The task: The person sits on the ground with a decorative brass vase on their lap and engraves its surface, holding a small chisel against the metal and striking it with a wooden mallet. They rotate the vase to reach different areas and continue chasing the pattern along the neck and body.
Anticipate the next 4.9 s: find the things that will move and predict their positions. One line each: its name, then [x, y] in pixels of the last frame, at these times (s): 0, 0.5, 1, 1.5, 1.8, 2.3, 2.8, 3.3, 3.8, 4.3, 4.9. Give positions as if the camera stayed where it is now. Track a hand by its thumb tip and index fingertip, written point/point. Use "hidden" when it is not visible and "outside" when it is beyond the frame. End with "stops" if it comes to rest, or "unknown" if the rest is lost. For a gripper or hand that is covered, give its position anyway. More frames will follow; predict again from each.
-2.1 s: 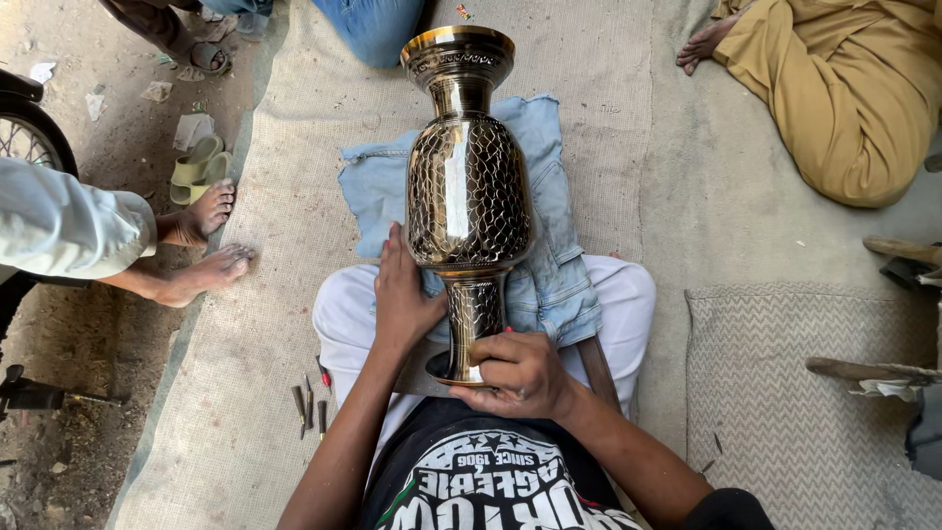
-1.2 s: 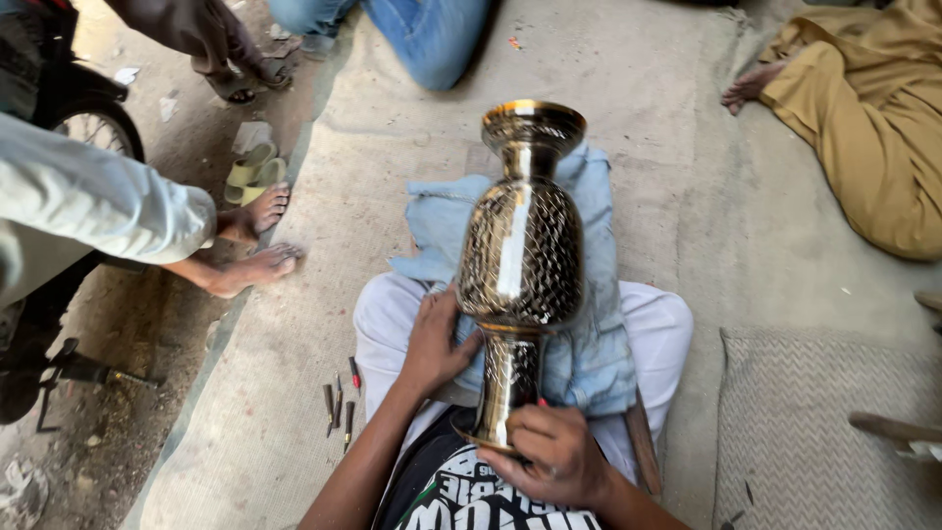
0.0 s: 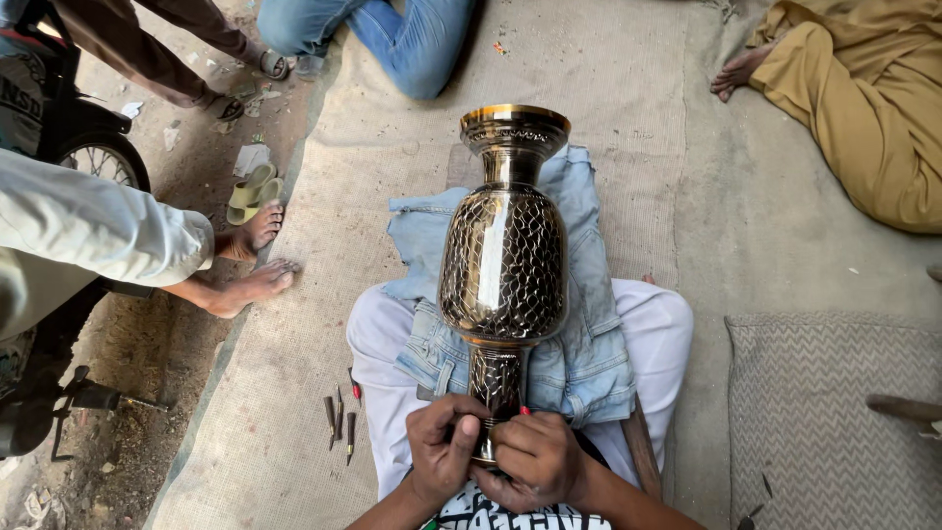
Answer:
engraved brass vase: [505, 277] [510, 264] [516, 255] [516, 249] [523, 237] [515, 249] [507, 275] [507, 275] [505, 270] [507, 284] [502, 272]
small chisel with red band: [524, 411] [523, 400] hidden hidden hidden hidden [599, 442] [459, 362] [441, 319] [460, 382] [447, 359]
left hand: [472, 414]/[481, 416] [451, 385]/[471, 403] [482, 373]/[486, 397] [489, 363]/[491, 394] [491, 340]/[498, 375] [489, 351]/[491, 352] [592, 485]/[612, 441] [453, 366]/[461, 341] [445, 323]/[451, 289] [459, 387]/[472, 350] [442, 372]/[457, 336]
right hand: [476, 467]/[499, 457] [468, 448]/[500, 451] [597, 308]/[614, 317] [653, 292]/[641, 279] [645, 306]/[629, 288] [617, 366]/[598, 339] [611, 482]/[646, 394] [560, 446]/[554, 380] [481, 436]/[506, 428] [491, 491]/[522, 485] [495, 460]/[508, 445]

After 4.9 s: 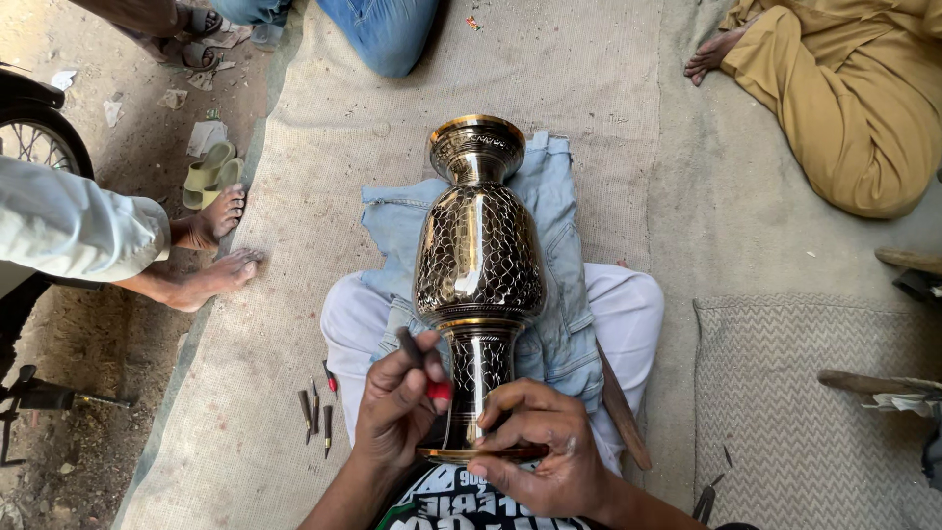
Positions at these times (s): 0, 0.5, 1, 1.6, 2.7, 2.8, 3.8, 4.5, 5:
engraved brass vase: [478, 277] [482, 272] [487, 260] [491, 259] [487, 265] [487, 264] [485, 258] stops
small chisel with red band: [422, 368] [369, 173] [516, 98] [522, 107] [533, 124] [532, 123] [523, 110] [517, 109] [505, 103]
wooden stick mallet: [623, 412] [623, 412] [612, 388] [636, 347] [606, 145] [593, 141] [582, 133] [581, 109] [597, 81]
left hand: [418, 382]/[433, 343] [381, 185]/[372, 159] [517, 125]/[525, 66] [524, 134]/[530, 82] [523, 141]/[545, 108] [524, 138]/[545, 108] [514, 129]/[530, 94] [512, 125]/[528, 87] [503, 125]/[515, 80]
right hand: [475, 476]/[488, 457] [601, 330]/[610, 314] [609, 343]/[615, 316] [634, 334]/[630, 314] [592, 204]/[611, 175] [591, 197]/[607, 173] [604, 184]/[605, 158] [597, 168]/[604, 137] [589, 153]/[595, 120]

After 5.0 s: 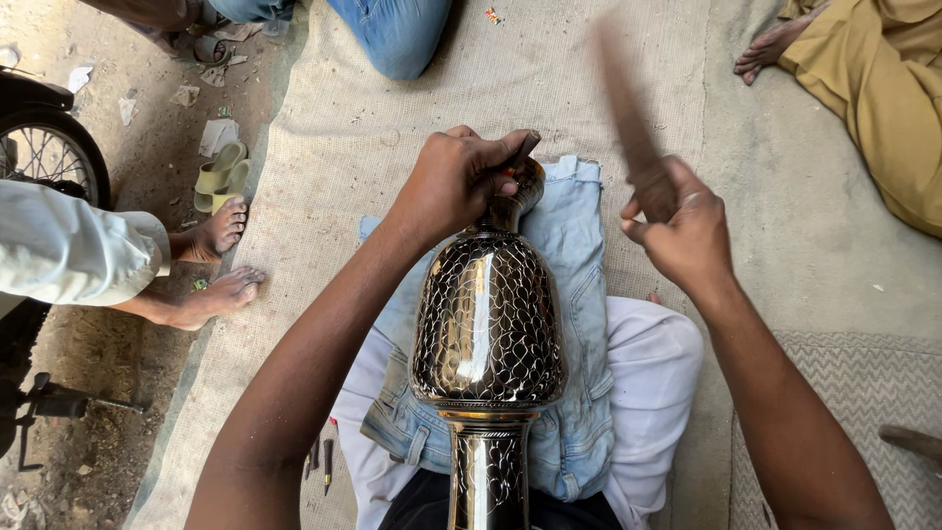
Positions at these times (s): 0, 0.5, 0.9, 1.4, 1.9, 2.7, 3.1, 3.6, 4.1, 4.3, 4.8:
engraved brass vase: [489, 333] [486, 328] [484, 327] [481, 322] [476, 319] [472, 313] [469, 309] [466, 306] stops
small chisel with red band: [518, 158] [511, 150] [503, 148] [496, 147] [485, 149] [473, 147] [463, 143] [453, 146] [441, 143] stops
wooden stick mallet: [636, 125] [601, 143] [590, 142] [637, 83] [581, 136] [566, 126] [555, 112] [542, 72] [514, 53] [516, 27] [522, 98]
left hand: [515, 184]/[532, 131] [509, 180]/[523, 125] [503, 176]/[514, 124] [498, 178]/[505, 127] [489, 173]/[493, 132] [476, 170]/[480, 154] [470, 169]/[473, 146] [460, 169]/[460, 141] [450, 166]/[449, 143] [453, 169]/[451, 139] [448, 171]/[446, 147]
right hand: [623, 217]/[633, 178] [639, 213]/[642, 176] [637, 205]/[635, 173] [612, 183]/[619, 137] [642, 186]/[627, 150] [639, 155]/[608, 124] [627, 142]/[596, 109] [593, 139]/[576, 87] [568, 119]/[548, 74] [559, 112]/[541, 68] [600, 104]/[564, 85]

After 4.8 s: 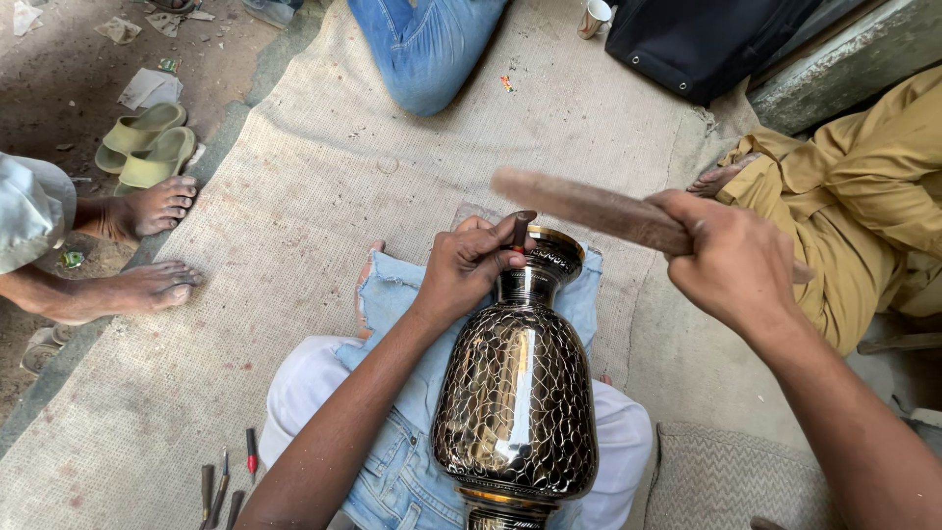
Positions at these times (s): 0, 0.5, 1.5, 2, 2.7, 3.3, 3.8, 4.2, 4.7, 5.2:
engraved brass vase: [515, 400] [511, 398] [531, 454] [554, 502] [525, 452] [552, 437] [554, 438] [554, 435] [543, 430] [544, 428]
small chisel with red band: [520, 234] [508, 234] [419, 341] [521, 358] [475, 264] [615, 273] [621, 273] [614, 268] [597, 260] [591, 260]
wooden stick mallet: [611, 215] [620, 155] [694, 301] [636, 375] [674, 308] [678, 289] [641, 284] [642, 284] [705, 255] [644, 273]
left hand: [523, 261]/[529, 238] [516, 259]/[520, 217] [451, 347]/[412, 300] [535, 402]/[505, 311] [503, 300]/[478, 244] [595, 296]/[638, 256] [605, 294]/[642, 258] [598, 292]/[635, 253] [585, 285]/[601, 261] [583, 283]/[596, 261]
right hand: [690, 249]/[656, 219] [650, 235]/[638, 197] [612, 361]/[647, 346] [629, 413]/[670, 406] [612, 356]/[642, 354] [637, 352]/[670, 331] [648, 340]/[665, 319] [657, 336]/[670, 315] [672, 323]/[687, 304] [680, 318]/[682, 298]

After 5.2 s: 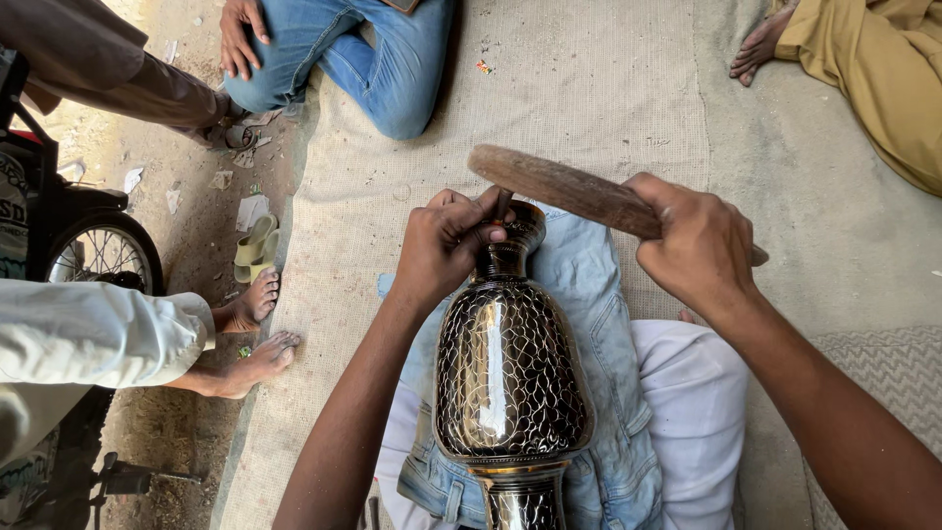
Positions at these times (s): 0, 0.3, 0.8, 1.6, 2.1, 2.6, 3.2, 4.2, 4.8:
small chisel with red band: [502, 208] [496, 202] [486, 207] [471, 210] [461, 211] [454, 210] [449, 212] [536, 217] [547, 221]
wooden stick mallet: [581, 194] [602, 133] [578, 185] [564, 176] [535, 114] [549, 163] [516, 139] [650, 205] [631, 229]
left hand: [505, 232]/[508, 207] [499, 230]/[501, 209] [495, 230]/[495, 209] [483, 231]/[482, 208] [475, 234]/[468, 199] [470, 231]/[464, 205] [463, 235]/[453, 201] [526, 243]/[549, 188] [536, 244]/[560, 199]
right hand: [640, 223]/[630, 202] [629, 219]/[626, 186] [639, 210]/[620, 184] [623, 188]/[596, 164] [591, 182]/[574, 153] [607, 168]/[580, 153] [592, 156]/[562, 143] [671, 277]/[671, 248] [639, 288]/[647, 249]

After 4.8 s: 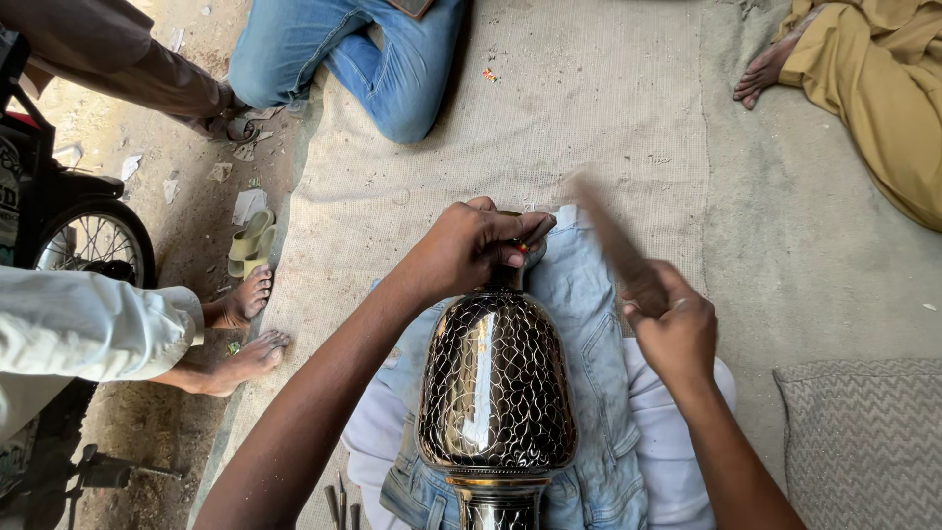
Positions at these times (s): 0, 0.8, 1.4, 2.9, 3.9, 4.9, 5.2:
small chisel with red band: [536, 236] [515, 229] [500, 224] [508, 232] [492, 226] [395, 253] [460, 220]
wooden stick mallet: [620, 247] [619, 199] [601, 190] [614, 232] [602, 212] [641, 227] [623, 186]
left hand: [523, 258]/[549, 215] [510, 254]/[526, 205] [502, 256]/[504, 201] [503, 257]/[520, 209] [490, 250]/[497, 200] [414, 273]/[396, 239] [482, 249]/[457, 186]
right hand: [625, 306]/[634, 268] [633, 283]/[624, 256] [645, 256]/[639, 219] [637, 293]/[642, 260] [632, 272]/[626, 242] [558, 295]/[595, 274] [563, 270]/[598, 250]

